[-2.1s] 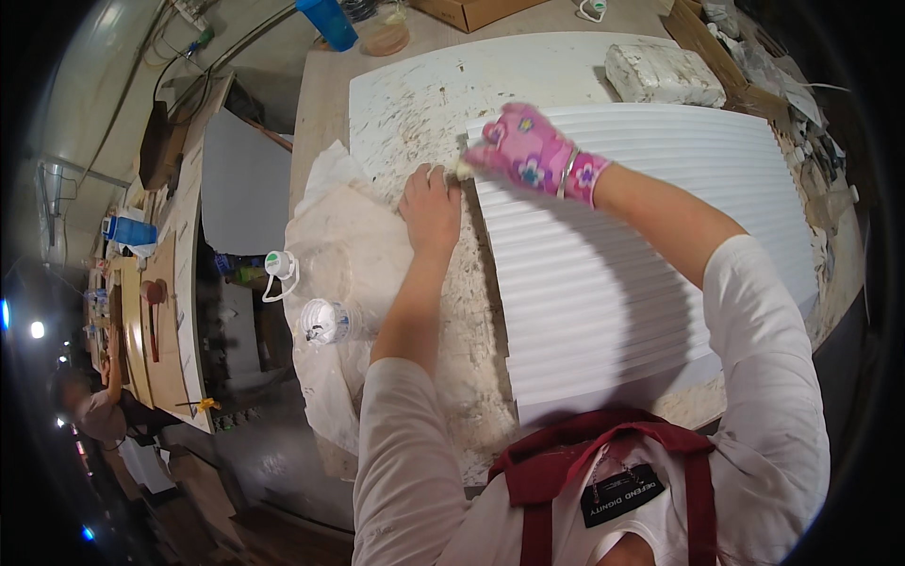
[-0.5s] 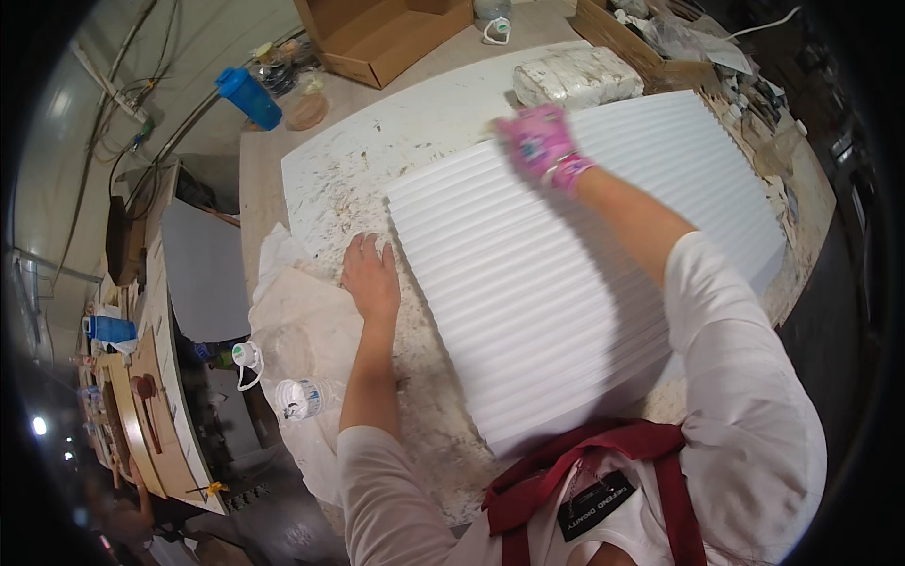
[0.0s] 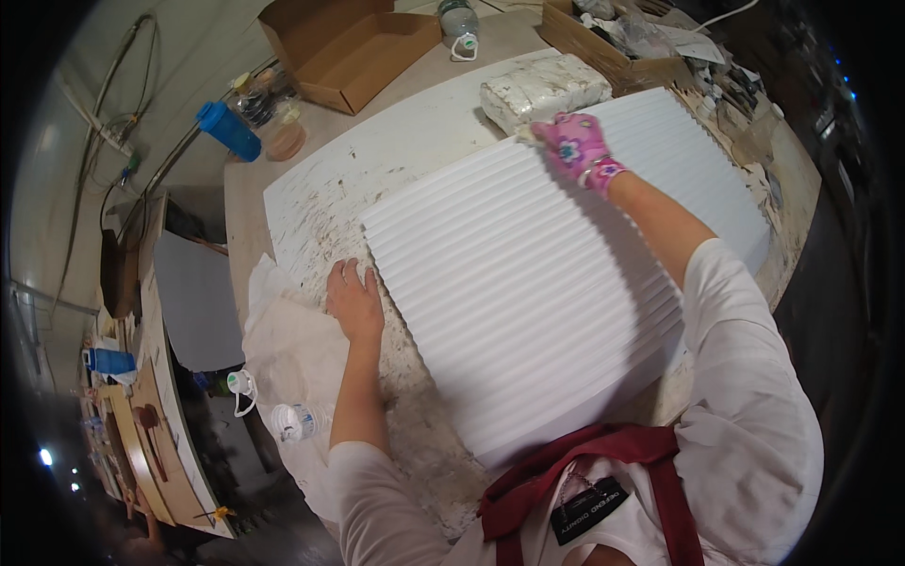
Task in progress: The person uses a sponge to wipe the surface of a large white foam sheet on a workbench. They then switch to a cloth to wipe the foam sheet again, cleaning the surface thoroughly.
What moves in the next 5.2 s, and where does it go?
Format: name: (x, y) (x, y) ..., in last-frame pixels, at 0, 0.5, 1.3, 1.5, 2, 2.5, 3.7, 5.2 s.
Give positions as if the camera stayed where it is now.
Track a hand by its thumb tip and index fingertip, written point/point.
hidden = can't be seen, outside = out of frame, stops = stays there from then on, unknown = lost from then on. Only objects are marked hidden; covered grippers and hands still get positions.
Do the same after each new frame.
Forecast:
small yellow sponge: (525, 134) (502, 148) (499, 169) (599, 123) (485, 147) (596, 115) (399, 290) (535, 148)
left hand: (369, 272)/(352, 261) (371, 271)/(355, 260) (369, 274)/(352, 262) (375, 270)/(357, 258) (367, 275)/(351, 262) (351, 279)/(345, 266) (365, 270)/(350, 262) (365, 373)/(355, 361)
right hand: (532, 142)/(532, 139) (502, 158)/(506, 156) (523, 171)/(524, 171) (587, 128)/(592, 132) (494, 159)/(498, 150) (590, 124)/(593, 126) (427, 274)/(424, 267) (559, 135)/(559, 134)

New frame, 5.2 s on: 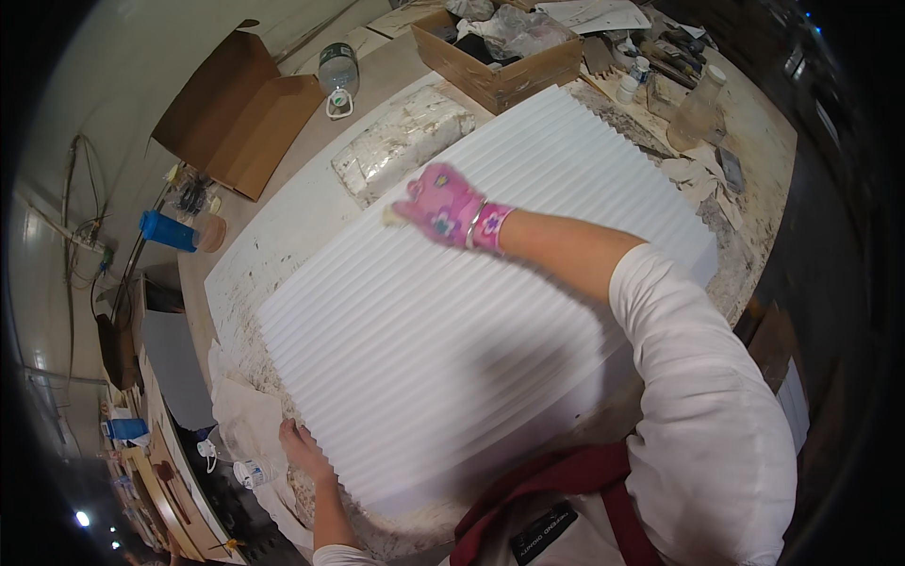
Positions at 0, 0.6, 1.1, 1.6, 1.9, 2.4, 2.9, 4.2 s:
small yellow sponge: (392, 215) (604, 91) (514, 145) (534, 139) (575, 137) (342, 301) (321, 295) (352, 374)
left hand: (300, 431)/(292, 422) (296, 432)/(289, 424) (300, 425)/(290, 417) (302, 424)/(294, 417) (303, 421)/(295, 415) (310, 421)/(298, 415) (316, 414)/(300, 407) (416, 487)/(366, 473)
right hand: (414, 194)/(421, 188) (602, 110)/(596, 99) (532, 156)/(530, 144) (549, 154)/(532, 144) (567, 144)/(561, 137) (353, 314)/(352, 305) (331, 305)/(328, 297) (380, 385)/(359, 372)

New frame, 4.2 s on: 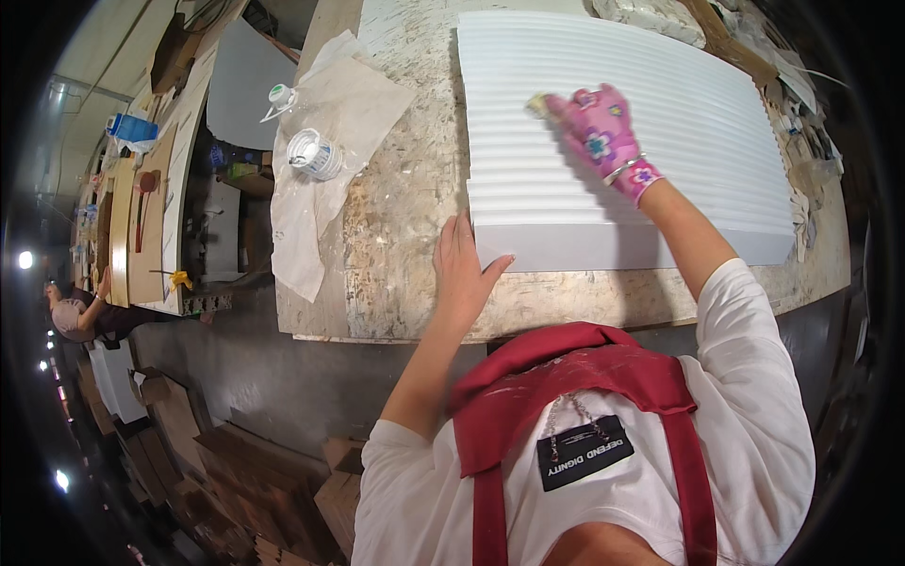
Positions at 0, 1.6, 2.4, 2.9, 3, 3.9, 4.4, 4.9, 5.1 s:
small yellow sponge: (539, 105) (748, 172) (692, 188) (742, 172) (784, 189) (518, 163) (486, 134) (497, 63) (454, 84)
left hand: (505, 259)/(460, 215) (495, 240)/(467, 201) (460, 243)/(436, 215) (459, 250)/(435, 222) (462, 248)/(440, 219) (479, 250)/(448, 221) (497, 254)/(456, 224) (502, 260)/(458, 228) (508, 257)/(463, 222)
right hand: (558, 130)/(546, 108) (745, 188)/(745, 184) (697, 217)/(696, 195) (746, 185)/(744, 181) (781, 198)/(784, 190) (553, 174)/(543, 150) (524, 131)/(510, 117) (527, 85)/(505, 66) (491, 83)/(477, 75)

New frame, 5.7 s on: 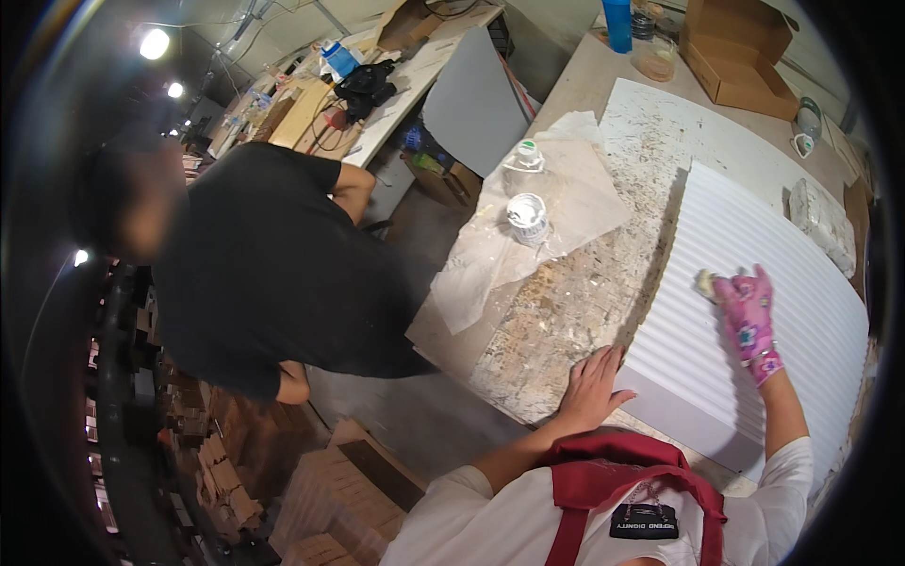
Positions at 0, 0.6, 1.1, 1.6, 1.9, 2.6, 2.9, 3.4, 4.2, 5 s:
small yellow sponge: (706, 283) (775, 294) (768, 316) (754, 359) (738, 358) (739, 381) (738, 400) (703, 344) (654, 331) (794, 211)
left hand: (630, 393)/(617, 347) (638, 380)/(620, 336) (637, 375)/(616, 332) (633, 378)/(616, 337) (608, 377)/(601, 336) (609, 381)/(603, 333) (607, 364)/(602, 329) (636, 373)/(618, 326) (637, 382)/(621, 335) unknown
right hand: (737, 278)/(753, 269) (774, 310)/(778, 285) (770, 331)/(776, 302) (753, 376)/(763, 350) (724, 377)/(736, 351) (721, 396)/(737, 370) (723, 407)/(735, 386) (708, 365)/(714, 341) (682, 327)/(681, 317) (792, 236)/(794, 220)

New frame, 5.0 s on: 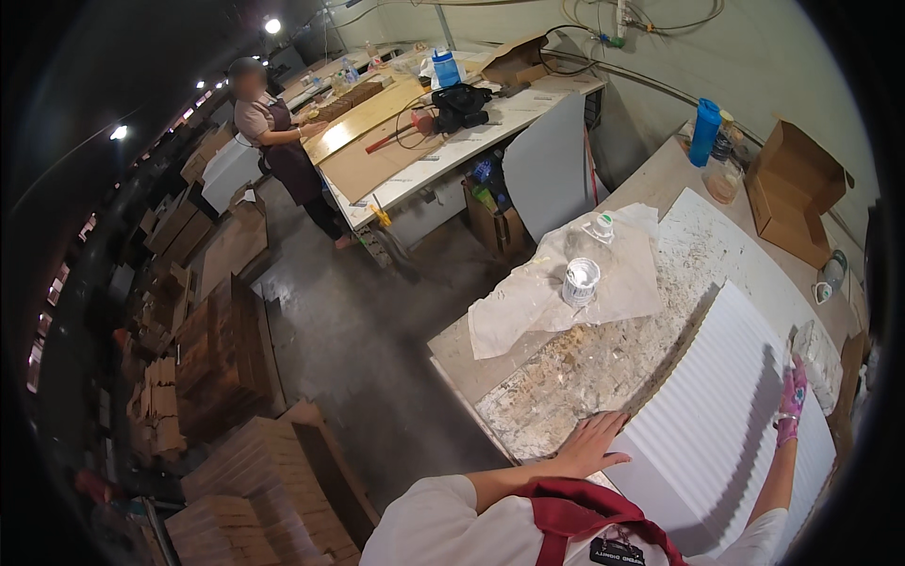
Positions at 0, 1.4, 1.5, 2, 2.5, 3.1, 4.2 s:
small yellow sponge: (793, 344) (640, 284) stops
right hand: (785, 366)/(790, 353) (707, 535)/(700, 528) (690, 561)/(686, 555) outside outside outside unknown

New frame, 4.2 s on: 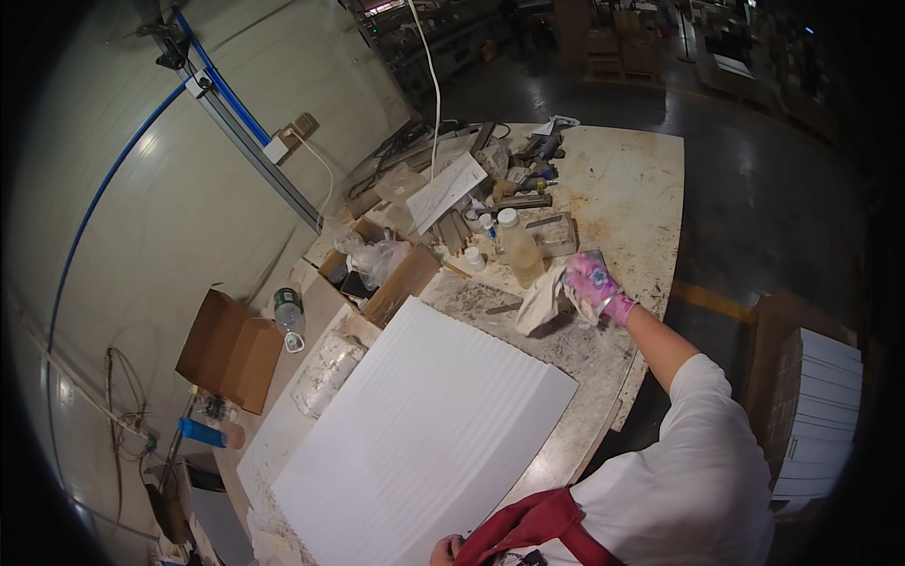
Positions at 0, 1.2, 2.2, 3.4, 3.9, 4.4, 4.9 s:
off-white cloth: (549, 297) (572, 498) (514, 363) (466, 406) (521, 353) (507, 373) (511, 364)
left hand: (460, 539)/(459, 539) (499, 473)/(524, 455) (475, 545)/(473, 530) (472, 544)/(473, 531) (472, 542)/(474, 530) (473, 542)/(475, 529) (479, 546)/(475, 529)
right hand: (568, 275)/(566, 267) (611, 446)/(599, 445) (545, 363)/(535, 352) (512, 393)/(496, 387) (562, 332)/(546, 323) (543, 360)/(526, 347) (541, 357)/(530, 341)

